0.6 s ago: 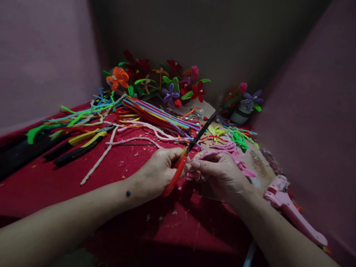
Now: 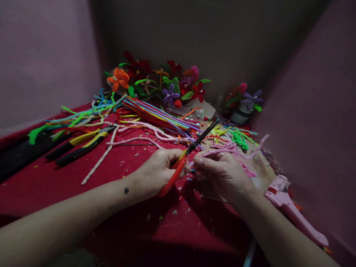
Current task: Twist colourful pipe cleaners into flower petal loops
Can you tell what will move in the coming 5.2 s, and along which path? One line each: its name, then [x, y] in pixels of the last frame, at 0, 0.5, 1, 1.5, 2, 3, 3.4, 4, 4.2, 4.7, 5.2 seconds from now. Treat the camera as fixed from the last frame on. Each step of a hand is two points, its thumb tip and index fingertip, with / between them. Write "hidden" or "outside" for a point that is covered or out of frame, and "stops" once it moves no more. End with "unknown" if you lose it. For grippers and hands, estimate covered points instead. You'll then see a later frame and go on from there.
red and yellow handled scissors: [187, 152] [189, 155] [192, 160] [191, 158] [184, 147] [180, 154] [180, 156] [180, 157] [180, 157] [179, 148] [180, 143]
long pink pipe cleaner: [227, 151] [217, 152] [239, 146] [229, 148] [229, 145] [240, 145] [240, 146] [239, 146] [240, 146] [245, 146] [231, 152]
left hand: [193, 172]/[186, 174] [180, 169]/[179, 172] [181, 171]/[183, 174] [179, 170]/[177, 173] [173, 158]/[175, 161] [169, 163]/[166, 163] [168, 164]/[166, 165] [166, 164]/[167, 167] [166, 164]/[167, 167] [172, 157]/[170, 159] [193, 167]/[184, 173]
right hand: [196, 160]/[195, 166] [195, 162]/[192, 165] [192, 167]/[193, 171] [195, 163]/[194, 165] [202, 152]/[202, 155] [212, 144]/[211, 145] [212, 144]/[210, 145] [211, 146]/[211, 146] [211, 145]/[211, 146] [213, 145]/[212, 146] [196, 161]/[194, 166]

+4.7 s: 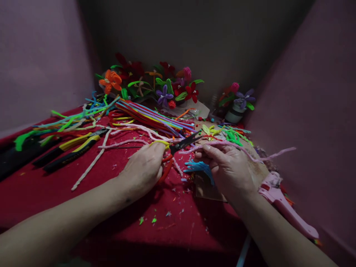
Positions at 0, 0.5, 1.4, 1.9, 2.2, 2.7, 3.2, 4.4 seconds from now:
red and yellow handled scissors: [172, 149] [172, 145] [173, 148] [172, 147] [173, 149] [173, 150] [173, 149] [174, 158]
long pink pipe cleaner: [235, 145] [222, 151] [207, 135] [208, 140] [209, 140] [204, 142] [203, 140] [225, 137]
left hand: [166, 159]/[164, 161] [185, 168]/[177, 174] [185, 166]/[175, 174] [185, 168]/[180, 174] [185, 170]/[184, 173] [186, 171]/[183, 173] [185, 171]/[183, 173] [163, 165]/[161, 167]
right hand: [205, 145]/[203, 146] [187, 162]/[186, 167] [191, 160]/[195, 157] [190, 165]/[195, 160] [191, 166]/[197, 160] [189, 167]/[192, 167] [190, 163]/[192, 165] [203, 144]/[204, 146]

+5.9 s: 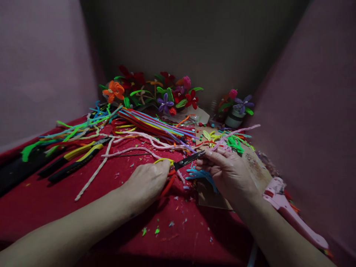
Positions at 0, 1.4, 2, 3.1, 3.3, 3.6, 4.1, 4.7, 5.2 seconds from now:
red and yellow handled scissors: [176, 166] [173, 165] [171, 152] [176, 152] [179, 153] [178, 161] [176, 163] [172, 170] [171, 167]
long pink pipe cleaner: [221, 141] [219, 144] [206, 149] [202, 147] [202, 147] [205, 157] [207, 161] [201, 168] [200, 159]
left hand: [165, 175]/[165, 176] [160, 172]/[160, 175] [186, 170]/[179, 176] [190, 172]/[179, 183] [192, 175]/[181, 185] [188, 179]/[173, 185] [183, 182]/[167, 185] [175, 188]/[162, 186] [172, 187]/[160, 185]
right hand: [205, 151]/[206, 153] [206, 152]/[203, 154] [198, 163]/[198, 166] [195, 164]/[199, 166] [192, 165]/[196, 167] [214, 146]/[216, 150] [240, 130]/[235, 137] [237, 132]/[231, 133] [233, 133]/[231, 131]

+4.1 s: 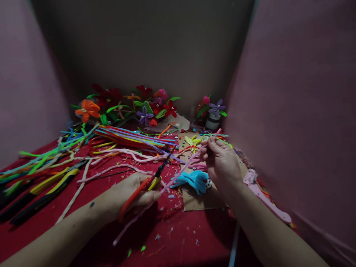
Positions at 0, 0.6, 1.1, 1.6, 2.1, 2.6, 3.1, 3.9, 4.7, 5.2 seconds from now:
red and yellow handled scissors: [155, 177] [153, 184] [152, 182] [146, 178] [140, 167] [153, 172] [152, 172] [153, 174] [153, 175] [118, 167]
long pink pipe cleaner: [182, 169] [179, 177] [178, 168] [167, 164] [159, 158] [160, 165] [162, 164] [163, 171] [161, 176] [153, 189]
left hand: [163, 194]/[148, 200] [157, 201]/[145, 202] [154, 201]/[143, 202] [148, 193]/[139, 194] [143, 177]/[139, 182] [138, 179]/[140, 182] [137, 178]/[138, 183] [137, 180]/[140, 183] [141, 183]/[139, 184] [114, 175]/[105, 180]
right hand: [207, 137]/[205, 144] [207, 138]/[202, 139] [204, 140]/[202, 138] [198, 143]/[201, 142] [194, 148]/[194, 146] [187, 153]/[184, 156] [185, 156]/[183, 161] [182, 159]/[180, 166] [183, 159]/[183, 166] [184, 157]/[185, 163]

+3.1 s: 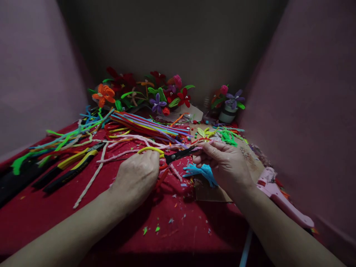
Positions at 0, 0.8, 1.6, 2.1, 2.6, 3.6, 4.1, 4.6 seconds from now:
red and yellow handled scissors: [167, 159] [167, 160] [167, 161] [132, 151] [122, 159] stops
long pink pipe cleaner: [179, 151] [179, 158] [177, 163] [168, 175] [180, 189] [189, 142] [188, 145] [177, 140]
left hand: [151, 163]/[152, 168] [151, 165]/[154, 168] [155, 168]/[153, 170] [129, 158]/[121, 162] [197, 174]/[191, 183] [178, 144]/[180, 144] [187, 141]/[182, 150] [184, 139]/[177, 145]
right hand: [203, 145]/[201, 150] [200, 148]/[196, 155] [200, 148]/[199, 155] [201, 146]/[202, 152] [209, 138]/[207, 141] [190, 158]/[194, 166] [191, 150]/[194, 159] [178, 153]/[180, 163]

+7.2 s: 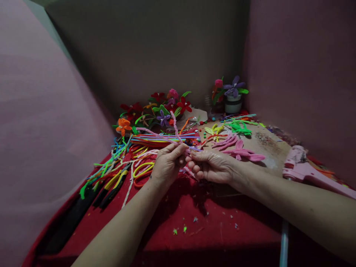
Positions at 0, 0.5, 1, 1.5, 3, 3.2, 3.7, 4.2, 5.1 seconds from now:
long pink pipe cleaner: [182, 144] [181, 143] [183, 144] [183, 143] [182, 148] [186, 147] [186, 154] [186, 155] [188, 151]
left hand: [187, 146]/[187, 149] [187, 146]/[187, 148] [188, 147]/[188, 150] [188, 147]/[187, 150] [189, 149]/[184, 153] [190, 149]/[186, 156] [188, 157]/[194, 157] [191, 159]/[187, 166] [191, 157]/[190, 163]
right hand: [190, 157]/[189, 158] [190, 155]/[189, 160] [189, 157]/[189, 160] [188, 157]/[189, 162] [186, 159]/[192, 164] [187, 154]/[194, 161] [192, 161]/[194, 164] [192, 162]/[193, 167] [192, 161]/[194, 168]

